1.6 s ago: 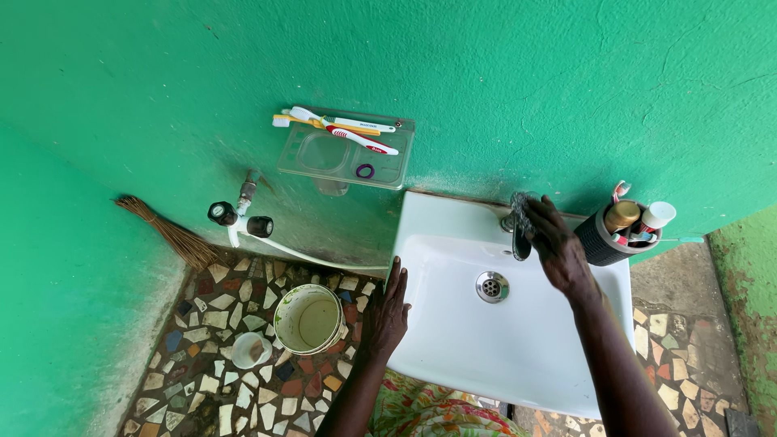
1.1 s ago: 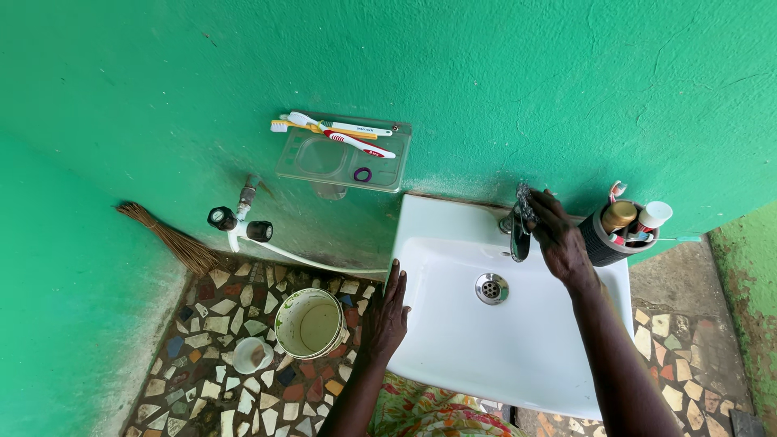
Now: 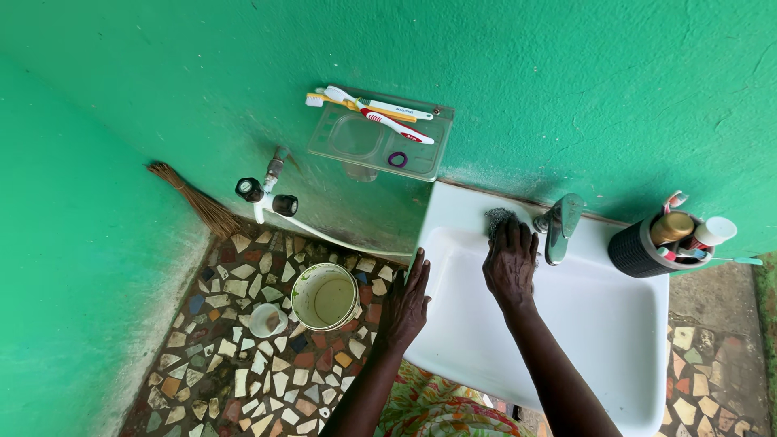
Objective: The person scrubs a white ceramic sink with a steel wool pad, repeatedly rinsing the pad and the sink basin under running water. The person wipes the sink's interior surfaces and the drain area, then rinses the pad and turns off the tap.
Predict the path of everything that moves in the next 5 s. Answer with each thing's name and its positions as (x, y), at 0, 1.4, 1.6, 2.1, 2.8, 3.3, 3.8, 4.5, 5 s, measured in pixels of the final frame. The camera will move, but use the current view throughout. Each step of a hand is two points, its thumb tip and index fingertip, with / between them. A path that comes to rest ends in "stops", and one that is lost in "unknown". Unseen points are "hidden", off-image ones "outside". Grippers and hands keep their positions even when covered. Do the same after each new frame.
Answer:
steel wool pad: (499, 222) (418, 340) (507, 358) (524, 366) (459, 359) (577, 377) (464, 355) (409, 298) (516, 381)
left hand: (427, 298)/(425, 258) (418, 292)/(410, 255) (417, 294)/(414, 258) (452, 351)/(437, 324) (453, 374)/(450, 330) (432, 371)/(432, 350) (413, 366)/(422, 353) (393, 311)/(387, 288) (396, 309)/(387, 283)
right hand: (493, 245)/(504, 223) (430, 352)/(427, 329) (515, 377)/(512, 360) (533, 388)/(537, 372) (470, 374)/(469, 359) (584, 403)/(590, 384) (477, 376)/(477, 355) (404, 329)/(410, 298) (525, 411)/(513, 384)

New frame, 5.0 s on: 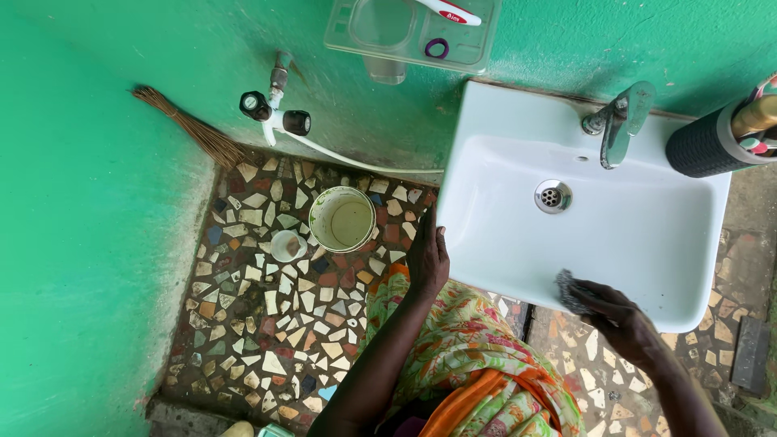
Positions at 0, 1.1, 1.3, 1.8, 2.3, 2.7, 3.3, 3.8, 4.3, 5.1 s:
steel wool pad: (569, 290) (605, 288) (611, 264) (601, 278) (578, 264) (608, 243) (608, 268) (608, 276) (711, 269) (713, 287)
left hand: (441, 227)/(431, 201) (447, 241)/(457, 200) (455, 237)/(463, 200) (475, 238)/(485, 206) (479, 240)/(486, 217) (478, 239)/(479, 216) (478, 242)/(477, 220) (481, 240)/(479, 219) (486, 240)/(484, 220) (490, 238)/(486, 220)
right hand: (578, 317)/(567, 293) (613, 309)/(614, 292) (635, 284)/(626, 257) (616, 300)/(609, 280) (589, 286)/(586, 268) (619, 270)/(614, 243) (633, 302)/(616, 277) (619, 290)/(615, 278) (697, 290)/(728, 265) (689, 296)/(704, 294)

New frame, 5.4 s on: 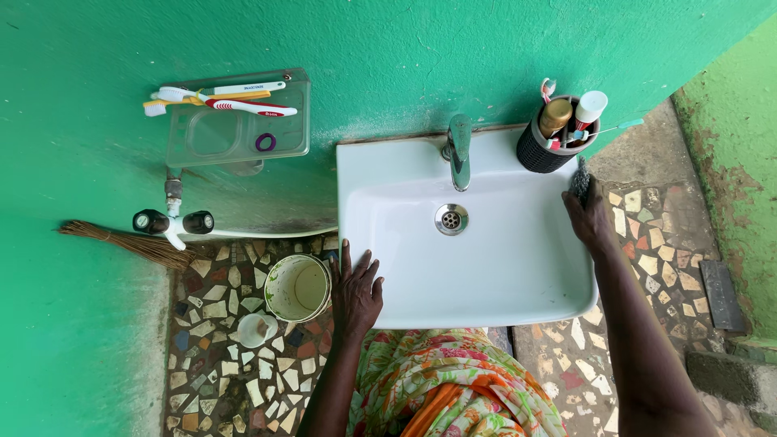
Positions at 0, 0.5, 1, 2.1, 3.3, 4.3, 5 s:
steel wool pad: (580, 180) (598, 262) (578, 203) (510, 269) (421, 236) (425, 250) (425, 250)
right hand: (564, 194)/(583, 180) (583, 275)/(594, 273) (570, 233)/(592, 208) (514, 292)/(511, 265) (429, 259)/(430, 226) (452, 143)/(454, 100) (459, 137)/(458, 105)

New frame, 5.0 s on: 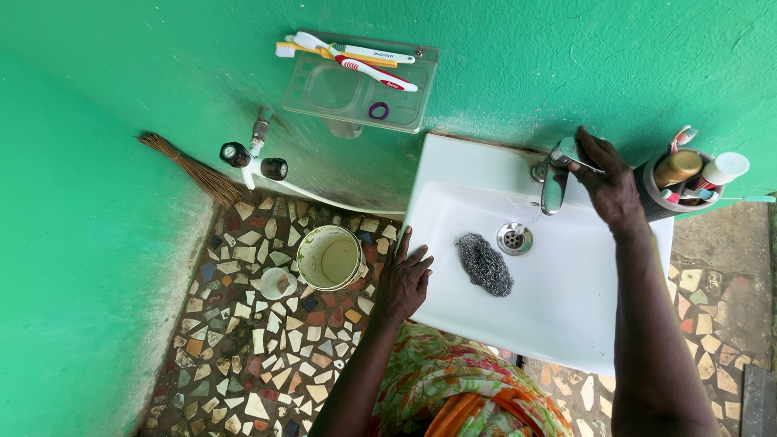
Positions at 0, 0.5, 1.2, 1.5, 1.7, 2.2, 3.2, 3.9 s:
left hand: (428, 269)/(430, 261) (426, 268)/(429, 260) (415, 269)/(428, 253) (421, 273)/(428, 259) (422, 274)/(429, 261) (423, 273)/(429, 258) (408, 265)/(415, 228) (413, 263)/(413, 228)
right hand: (575, 165)/(586, 131) (538, 209)/(532, 205) (478, 276)/(487, 287) (591, 332)/(589, 337) (586, 340)/(596, 319) (561, 280)/(575, 251) (431, 176)/(447, 141) (550, 205)/(537, 201)

